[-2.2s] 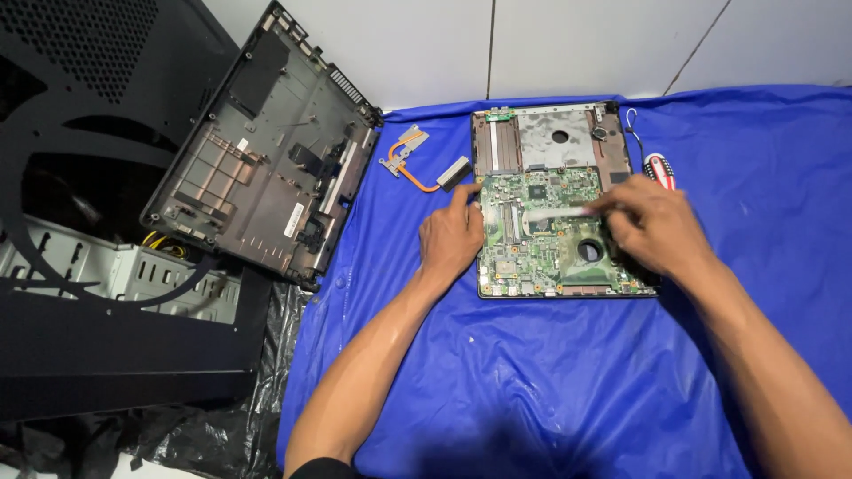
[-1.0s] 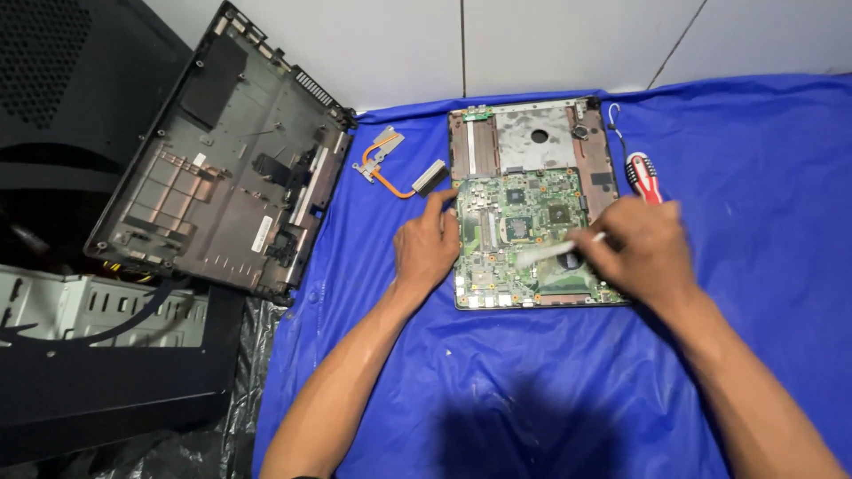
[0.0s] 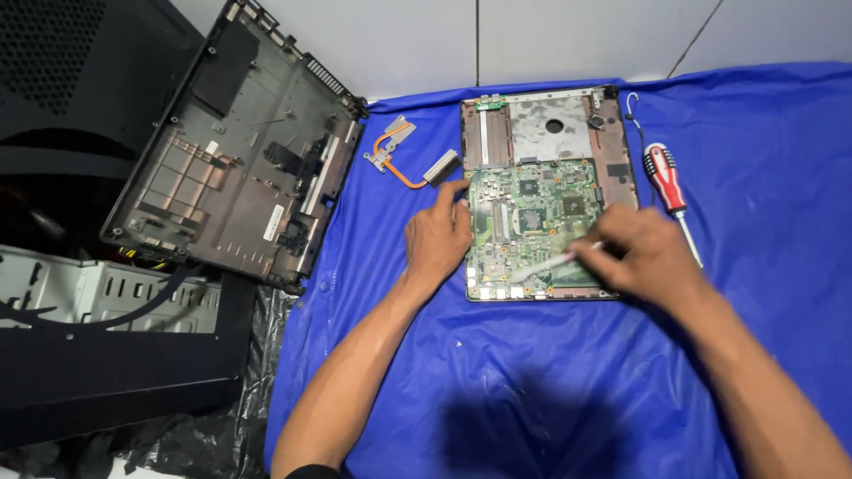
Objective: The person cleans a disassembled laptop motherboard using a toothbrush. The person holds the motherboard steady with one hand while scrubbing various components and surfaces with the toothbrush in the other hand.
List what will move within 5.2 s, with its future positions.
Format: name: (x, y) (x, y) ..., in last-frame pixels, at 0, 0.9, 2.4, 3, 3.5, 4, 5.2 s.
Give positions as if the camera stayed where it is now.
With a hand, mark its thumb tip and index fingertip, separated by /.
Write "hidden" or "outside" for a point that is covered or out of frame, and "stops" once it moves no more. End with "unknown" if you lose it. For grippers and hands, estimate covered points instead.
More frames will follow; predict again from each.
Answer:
white and pink toothbrush: (556, 261) (538, 268) (513, 255) (522, 248) (554, 242) (571, 261) (637, 263)
right hand: (570, 246)/(589, 249) (555, 257)/(575, 254) (527, 249)/(547, 250) (543, 248)/(553, 247) (580, 239)/(591, 236) (592, 243)/(608, 245) (659, 228)/(681, 240)

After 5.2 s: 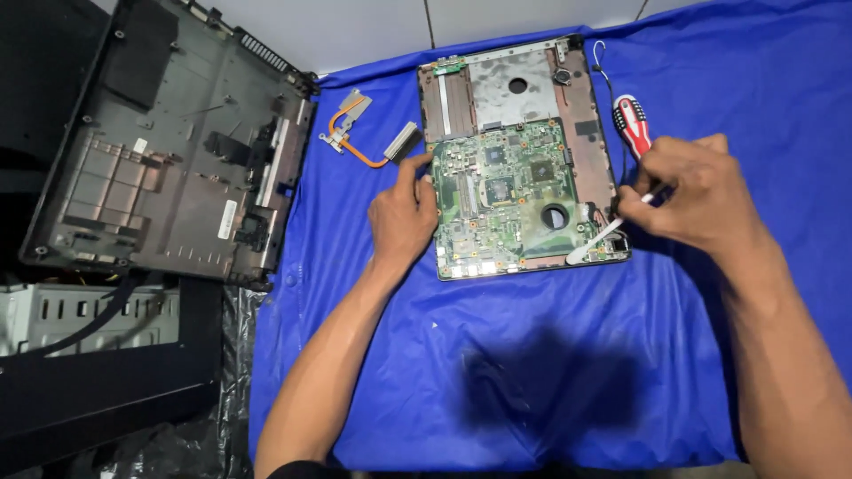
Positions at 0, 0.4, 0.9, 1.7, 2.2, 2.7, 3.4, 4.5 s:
white and pink toothbrush: (610, 228) (616, 229) (640, 225) (618, 207) (597, 200) (588, 184) (578, 179) (567, 176)
right hand: (630, 189)/(653, 200) (634, 191)/(654, 199) (665, 186)/(684, 194) (640, 159)/(661, 174) (621, 153)/(651, 176) (615, 150)/(646, 161) (601, 150)/(641, 160) (587, 173)/(612, 165)

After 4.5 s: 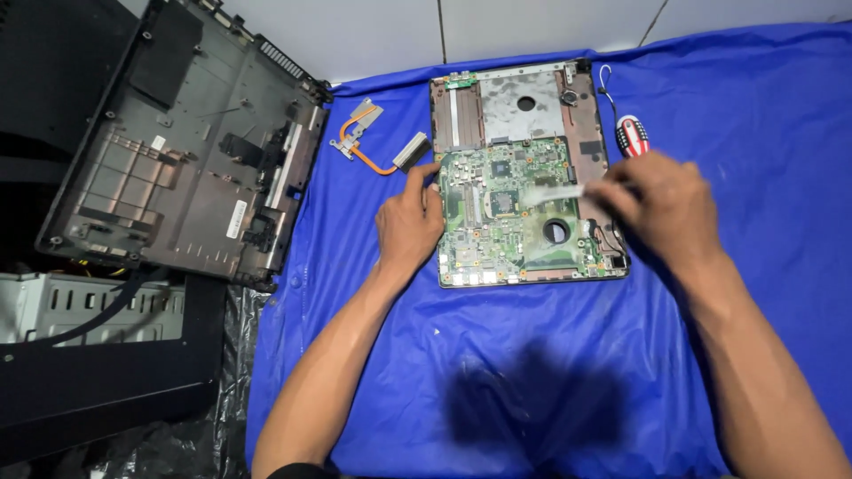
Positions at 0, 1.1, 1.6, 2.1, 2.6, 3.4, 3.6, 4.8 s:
white and pink toothbrush: (570, 192) (605, 156) (594, 149) (569, 155) (590, 151) (607, 153) (605, 159) (604, 173)
right hand: (589, 190)/(613, 183) (632, 158)/(651, 155) (625, 157)/(634, 151) (602, 164)/(601, 157) (624, 165)/(622, 156) (650, 160)/(648, 162) (646, 163)/(648, 162) (644, 173)/(649, 166)

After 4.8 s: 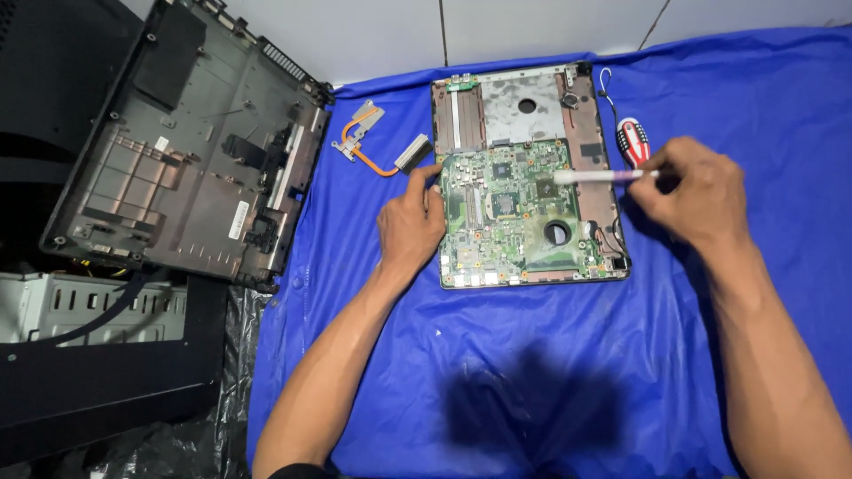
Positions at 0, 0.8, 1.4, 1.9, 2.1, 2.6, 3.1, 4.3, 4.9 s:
white and pink toothbrush: (604, 176) (576, 196) (557, 209) (549, 190) (532, 189) (507, 204) (489, 189) (470, 194) (494, 157)
right hand: (645, 176)/(649, 168) (618, 191)/(610, 184) (595, 205)/(591, 201) (586, 194)/(586, 190) (566, 202)/(563, 197) (524, 244)/(526, 231) (495, 228)/(497, 227) (494, 239)/(489, 218) (525, 155)/(520, 150)

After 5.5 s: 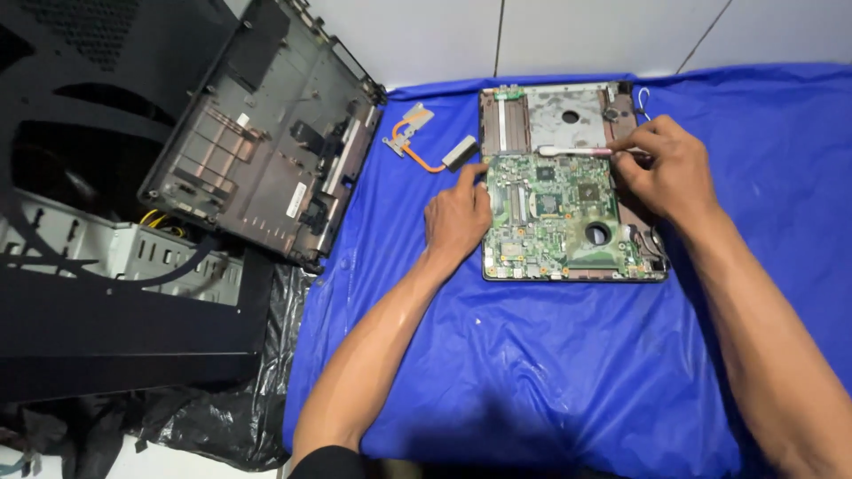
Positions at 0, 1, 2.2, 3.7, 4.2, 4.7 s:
white and pink toothbrush: (586, 152) (616, 163) (622, 179) (585, 212) (603, 212) (605, 220)
right hand: (624, 155)/(611, 146) (652, 170)/(646, 167) (663, 180)/(658, 175) (602, 207)/(622, 210) (636, 180)/(658, 202) (629, 190)/(646, 191)

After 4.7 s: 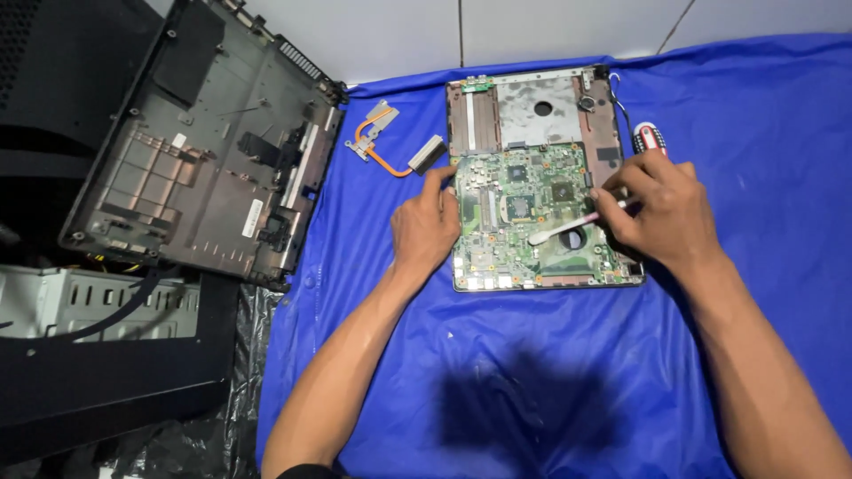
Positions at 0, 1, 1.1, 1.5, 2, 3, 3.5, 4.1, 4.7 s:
white and pink toothbrush: (575, 224) (559, 234) (567, 226) (572, 218) (554, 226) (558, 231) (557, 237) (558, 239) (549, 246)
right hand: (599, 192)/(616, 192) (583, 199)/(602, 213) (591, 191)/(611, 202) (598, 183)/(616, 193) (583, 191)/(603, 205) (591, 195)/(608, 205) (592, 196)/(610, 217) (594, 195)/(614, 215) (582, 211)/(600, 222)

